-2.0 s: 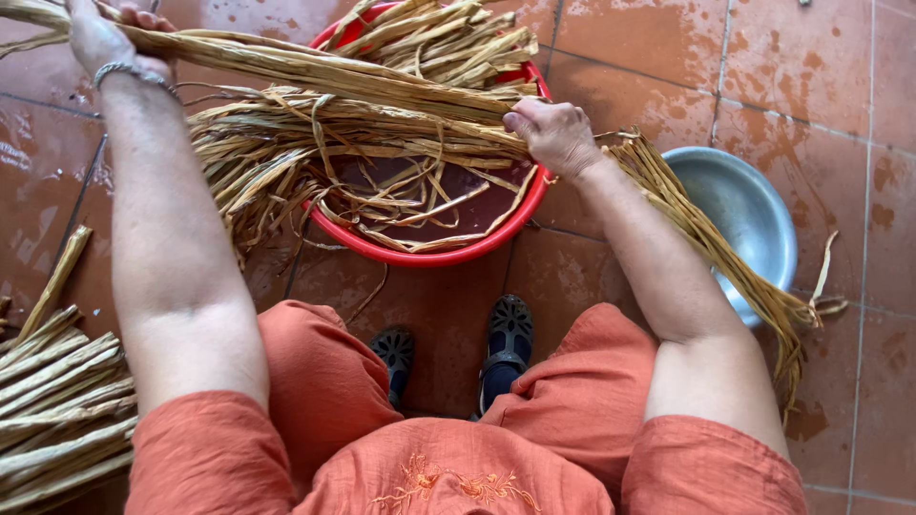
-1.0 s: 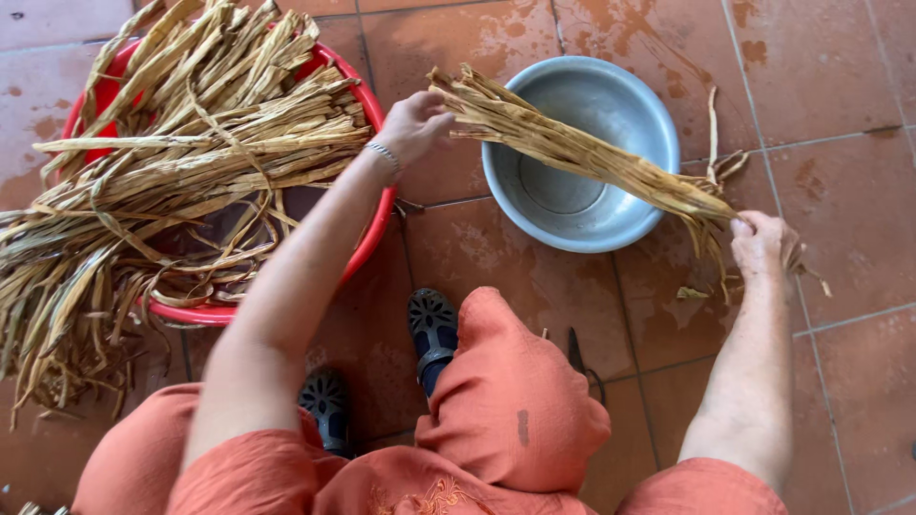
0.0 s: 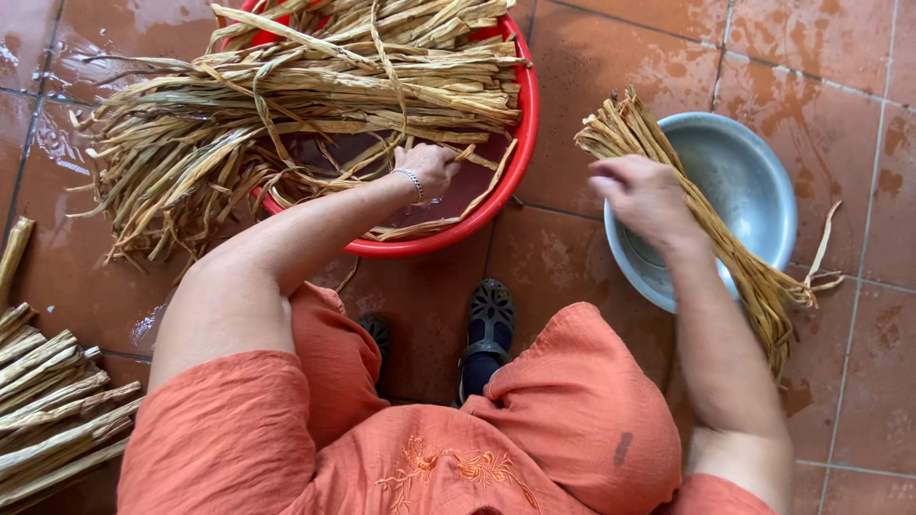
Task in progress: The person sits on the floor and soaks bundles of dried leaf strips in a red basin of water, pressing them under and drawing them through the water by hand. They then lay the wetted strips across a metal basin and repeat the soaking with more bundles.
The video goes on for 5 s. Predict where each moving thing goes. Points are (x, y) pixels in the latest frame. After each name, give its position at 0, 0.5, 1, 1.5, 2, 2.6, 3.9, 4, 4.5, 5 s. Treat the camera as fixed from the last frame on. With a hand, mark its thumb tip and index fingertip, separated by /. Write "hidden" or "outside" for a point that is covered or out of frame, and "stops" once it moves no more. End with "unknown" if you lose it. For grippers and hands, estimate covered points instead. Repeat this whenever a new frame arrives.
thin bundle of leaf strips: (408, 179) (450, 163) (531, 144) (522, 192) (509, 207) (491, 204) (508, 188) (513, 182) (526, 154) outside
left hand: (462, 167)/(457, 165) (497, 125)/(505, 130) (532, 156)/(520, 157) (494, 204)/(484, 203) (405, 214)/(398, 214) (502, 177)/(496, 178) (525, 160)/(525, 176) (525, 162)/(521, 175) (508, 156)/(511, 165) outside
right hand: (600, 182)/(601, 168) (510, 109)/(485, 108) (605, 97)/(590, 102) (699, 138)/(693, 136) (774, 174)/(769, 164) (654, 148)/(630, 143) (594, 99)/(580, 102) (611, 86)/(594, 94) (656, 50)/(643, 56) outside

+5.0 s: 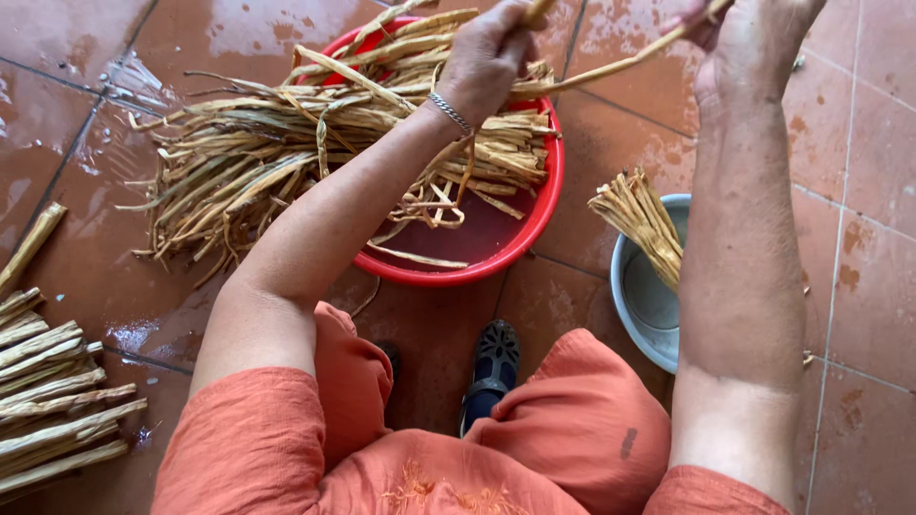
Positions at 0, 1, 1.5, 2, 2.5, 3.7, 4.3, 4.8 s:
thin bundle of leaf strips: (551, 86) (533, 156) (542, 146) (580, 176) (584, 199) (517, 158) (501, 236) (513, 173)
left hand: (530, 41)/(547, 32) outside (553, 119)/(558, 133) (580, 157)/(578, 182) (538, 213)/(539, 222) (412, 160)/(409, 143) (445, 251)/(443, 251) (536, 108)/(546, 99)
right hand: outside (827, 37)/(803, 38) (674, 12)/(642, 23) (774, 20)/(743, 33) (833, 97)/(807, 97) (744, 97)/(725, 104) (558, 147)/(547, 146) (541, 97)/(536, 91)

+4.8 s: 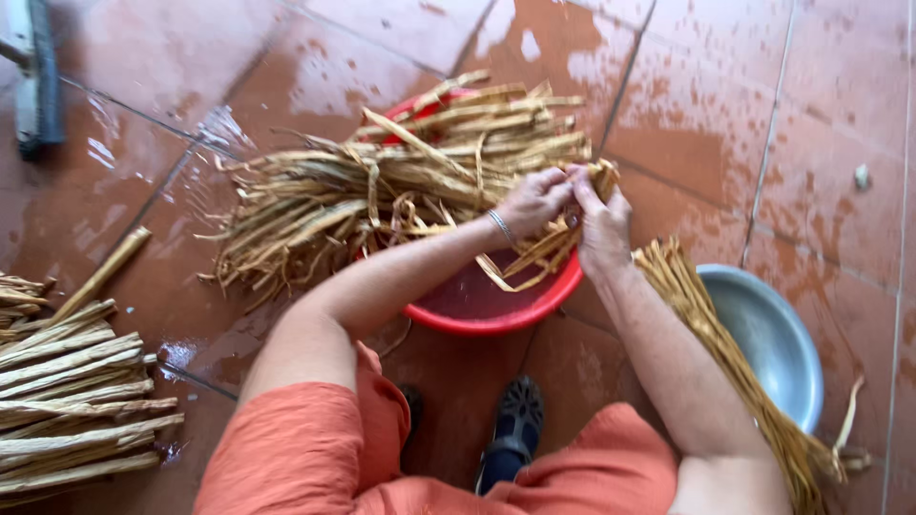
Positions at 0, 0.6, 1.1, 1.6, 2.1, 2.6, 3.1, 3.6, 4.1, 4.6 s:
thin bundle of leaf strips: (551, 240) (618, 198) (617, 248) (616, 278) (568, 304) (556, 305) (556, 311) (546, 287) (529, 288) (561, 278)
left hand: (577, 182)/(587, 174) (613, 210)/(610, 211) (579, 275)/(567, 275) (484, 303)/(485, 294) (504, 259)/(541, 231) (487, 288)/(490, 295) (517, 257)/(518, 251) (606, 210)/(604, 209) (568, 229)/(565, 242) (538, 270)/(532, 284)
right hand: (582, 174)/(577, 168) (720, 133)/(700, 140) (802, 210)/(794, 211) (804, 222)/(792, 228) (660, 208)/(645, 219) (640, 235)/(628, 234) (614, 233)/(616, 235) (619, 207)/(603, 194) (590, 196)/(578, 195) (675, 216)/(658, 215)

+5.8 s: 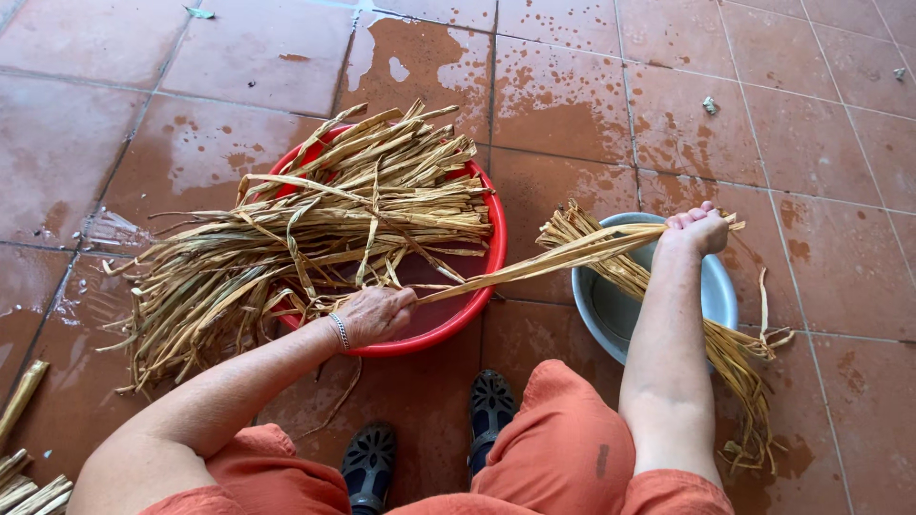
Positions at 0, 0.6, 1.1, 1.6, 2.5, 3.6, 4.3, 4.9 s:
thin bundle of leaf strips: (515, 272) (570, 238) (546, 241) (529, 268) (527, 279) (544, 213) (499, 239) (464, 244)
left hand: (407, 311)/(405, 306) (393, 318)/(398, 321) (409, 247)/(422, 230) (415, 227)/(423, 208) (401, 205)/(399, 200) (331, 221)/(330, 208) (466, 134)/(467, 112) (445, 148)/(446, 140)
right hand: (719, 203)/(713, 200) (814, 117)/(785, 132) (704, 63)/(684, 86) (591, 127)/(584, 135) (524, 184)/(531, 183) (662, 80)/(648, 85) (475, 121)/(487, 113) (466, 95)/(452, 105)

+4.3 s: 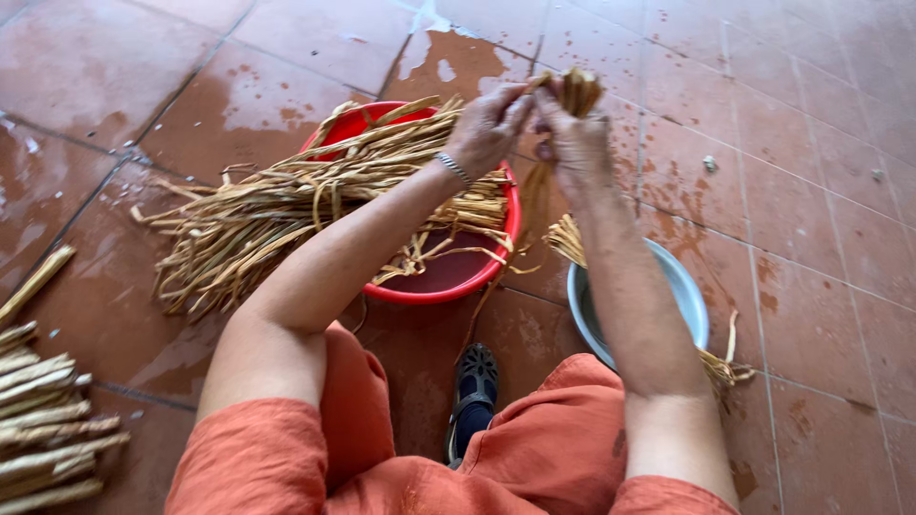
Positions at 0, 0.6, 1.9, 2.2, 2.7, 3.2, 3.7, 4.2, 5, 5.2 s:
thin bundle of leaf strips: (534, 193) (507, 200) (552, 210) (563, 227) (559, 194) (510, 151) (434, 202) (411, 276) (478, 180) (500, 193)
left hand: (527, 100)/(529, 87) (500, 118)/(500, 114) (483, 234)/(481, 237) (430, 260)/(426, 254) (434, 247)/(437, 187) (460, 220)/(462, 215) (374, 217)/(366, 196) (388, 280)/(391, 268) (497, 192)/(493, 174) (466, 231)/(466, 217)
right hand: (541, 86)/(550, 85) (527, 78)/(514, 84) (679, 159)/(678, 157) (721, 187)/(712, 184) (665, 125)/(655, 121) (661, 44)/(644, 39) (517, 154)/(519, 160) (432, 277)/(427, 273) (530, 111)/(517, 121) (631, 106)/(617, 111)

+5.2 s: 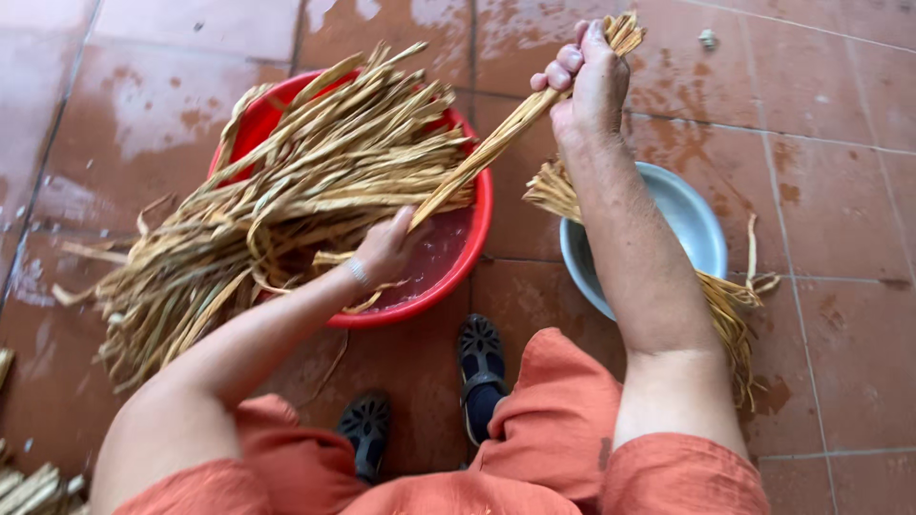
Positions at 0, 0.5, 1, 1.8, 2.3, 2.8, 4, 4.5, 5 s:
thin bundle of leaf strips: (451, 186) (507, 195) (493, 173) (575, 169) (845, 304) hidden (630, 212) stops
large bunch of dried leaf strips: (279, 200) (279, 200) (279, 200) (279, 200) (279, 200) (279, 200) (279, 200) (303, 205) (232, 151)
left hand: (427, 228)/(424, 210) (355, 275)/(346, 267) (310, 198)/(315, 204) (361, 224)/(356, 215) (564, 287)/(585, 255) (439, 253)/(441, 245) (314, 237)/(256, 157) (286, 236)/(313, 191) (191, 158)/(212, 132)
right hand: (599, 18)/(580, 31) (696, 75)/(676, 84) (678, 90)/(653, 107) (764, 120)/(741, 130) outside unknown

